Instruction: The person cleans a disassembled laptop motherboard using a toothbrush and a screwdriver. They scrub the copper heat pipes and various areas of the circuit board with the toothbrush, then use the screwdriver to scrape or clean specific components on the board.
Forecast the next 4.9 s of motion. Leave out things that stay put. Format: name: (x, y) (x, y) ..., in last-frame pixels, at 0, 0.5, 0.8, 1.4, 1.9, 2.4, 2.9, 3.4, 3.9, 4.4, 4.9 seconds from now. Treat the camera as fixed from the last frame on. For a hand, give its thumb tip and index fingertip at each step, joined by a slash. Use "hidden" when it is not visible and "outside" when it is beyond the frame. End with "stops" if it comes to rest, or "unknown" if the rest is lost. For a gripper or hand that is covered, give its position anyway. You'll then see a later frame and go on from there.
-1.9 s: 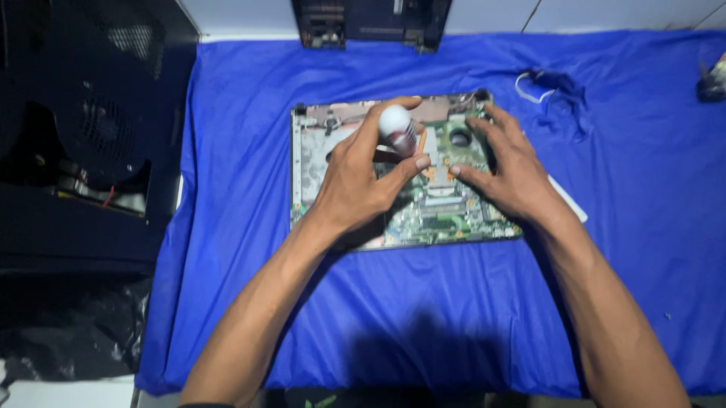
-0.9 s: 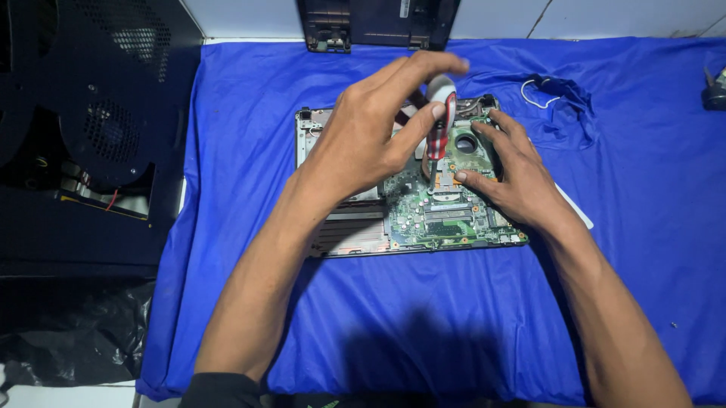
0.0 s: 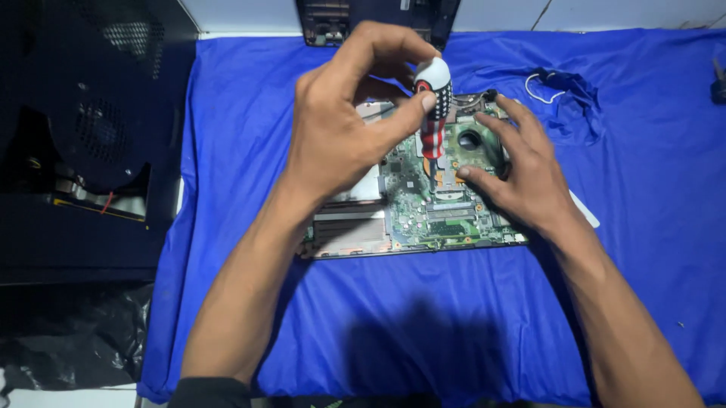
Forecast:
red, white and black screwdriver: (432, 131) (523, 132) (521, 127) (474, 140) (477, 139) (468, 146) (460, 146) (459, 145) (459, 149) (446, 135) (442, 147)
left hand: (432, 95)/(427, 57) (436, 155)/(422, 165) (416, 201)/(424, 190) (410, 208)/(425, 193) (410, 207)/(425, 194) (408, 208)/(425, 194) (403, 203)/(424, 194) (400, 204)/(423, 193) (401, 204)/(424, 193) (431, 151)/(436, 91) (467, 120)/(450, 93)
right hand: (464, 170)/(478, 116) (491, 141)/(580, 62) (503, 119)/(576, 63) (465, 141)/(512, 84) (467, 140)/(516, 85) (473, 138)/(496, 81) (477, 127)/(467, 70) (474, 117)/(468, 54) (466, 125)/(460, 54) (445, 134)/(452, 44) (520, 125)/(514, 93)

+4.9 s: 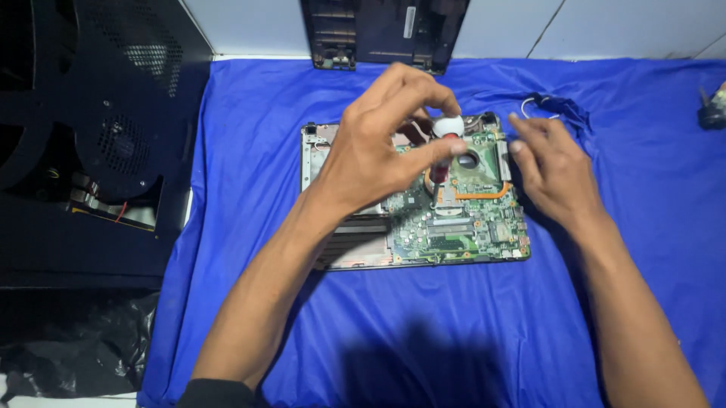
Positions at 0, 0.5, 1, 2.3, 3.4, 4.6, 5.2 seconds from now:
red, white and black screwdriver: (444, 161) (434, 167) (456, 155) (428, 146) (441, 151) stops
left hand: (466, 136)/(450, 112) (443, 127)/(441, 118) (470, 137)/(464, 94) (452, 133)/(434, 92) (448, 144)/(463, 98) (443, 134)/(460, 102) (449, 140)/(453, 110)
right hand: (517, 142)/(510, 113) (503, 148)/(498, 120) (449, 196)/(448, 182) (446, 201)/(453, 192) (445, 202)/(451, 190) (444, 202)/(447, 182) (445, 202)/(450, 182)

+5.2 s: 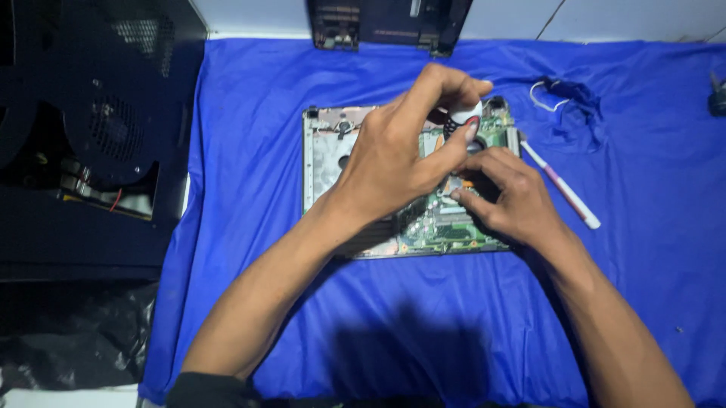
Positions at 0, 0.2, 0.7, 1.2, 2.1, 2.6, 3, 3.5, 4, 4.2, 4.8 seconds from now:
red, white and black screwdriver: (462, 138) (462, 139) (462, 139) (456, 131) (473, 151) (463, 153) (462, 160) stops
left hand: (465, 130)/(471, 98) (477, 131)/(474, 108) (466, 131)/(468, 108) (439, 135)/(460, 100) (437, 136)/(434, 121) (381, 180)/(388, 175) (401, 209)/(426, 195) (408, 212)/(432, 195) (412, 219)/(433, 195) stops
right hand: (452, 195)/(457, 173) (454, 195)/(461, 171) (453, 195)/(460, 173) (451, 195)/(455, 172) (490, 143)/(488, 91) (482, 133)/(471, 86) (469, 137)/(473, 86) (470, 142)/(476, 83) (474, 140)/(480, 75) (476, 139)/(478, 77) (480, 146)/(484, 58)

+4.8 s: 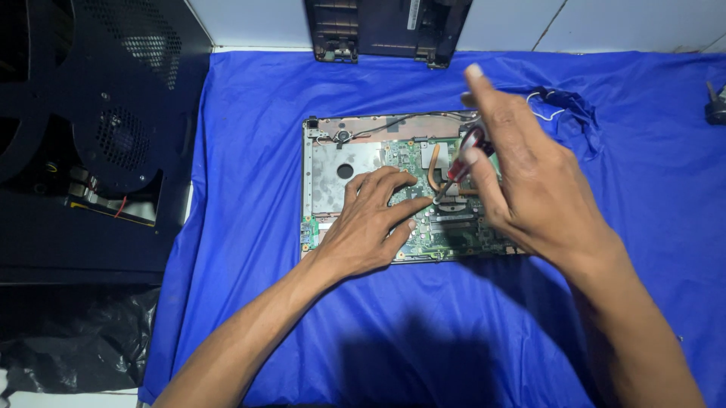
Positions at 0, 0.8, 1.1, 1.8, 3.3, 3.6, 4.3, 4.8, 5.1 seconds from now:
red, white and black screwdriver: (459, 165) (458, 161) (533, 112) (520, 131) (470, 159) (471, 161) (462, 171) stops
left hand: (410, 224)/(430, 202) (413, 224)/(431, 200) (420, 211)/(433, 197) (433, 203)/(435, 199) stops
right hand: (473, 154)/(474, 69) (458, 158)/(458, 90) (518, 102)/(588, 34) (510, 122)/(558, 57) (480, 136)/(484, 93) (486, 136)/(483, 86) (466, 160)/(459, 111) (471, 151)/(464, 105) (473, 150)/(470, 100)

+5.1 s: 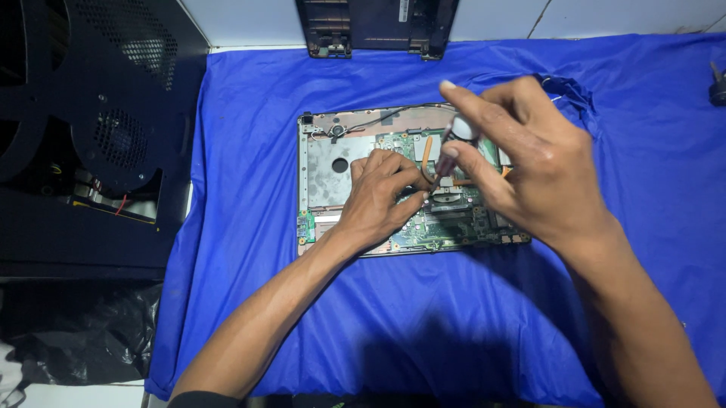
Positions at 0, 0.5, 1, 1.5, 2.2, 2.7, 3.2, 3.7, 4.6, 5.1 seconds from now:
red, white and black screwdriver: (447, 160) (445, 157) (448, 154) (440, 152) (397, 113) (405, 119) (416, 137) (425, 138) stops
left hand: (423, 196)/(424, 192) (424, 196)/(426, 191) (420, 194)/(429, 182) (466, 159)/(452, 115) (421, 106)/(388, 62) (429, 114)/(397, 75) (440, 132)/(415, 90) (447, 138)/(424, 93) stops
right hand: (455, 136)/(448, 86) (450, 137)/(446, 90) (455, 139)/(454, 81) (477, 130)/(461, 86) (434, 196)/(433, 190) (435, 194)/(433, 188) (442, 197)/(430, 194) (441, 199)/(434, 195) (446, 202)/(448, 170) (446, 203)/(448, 170)

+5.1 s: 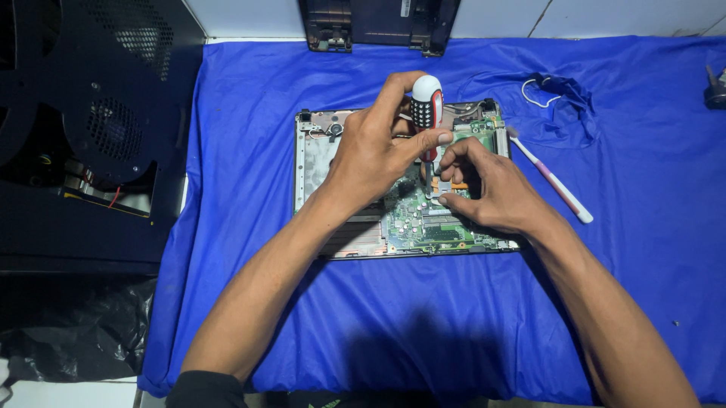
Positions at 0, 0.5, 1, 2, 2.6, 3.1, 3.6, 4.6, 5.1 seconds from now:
red, white and black screwdriver: (428, 136) (429, 138) (435, 140) (434, 142) (433, 143) (433, 144) (433, 145) (456, 164) (478, 143)
left hand: (450, 136)/(429, 87) (452, 138)/(432, 90) (451, 143)/(450, 77) (424, 130)/(442, 92) (422, 132)/(441, 94) (424, 131)/(443, 96) (424, 131)/(445, 98) (451, 149)/(455, 118) (419, 193)/(422, 189)
right hand: (445, 200)/(448, 167) (444, 200)/(447, 167) (444, 199)/(450, 166) (444, 200)/(445, 165) (446, 200)/(446, 167) (445, 200)/(445, 166) (446, 201)/(445, 165) (447, 174)/(464, 104) (476, 144)/(518, 75)

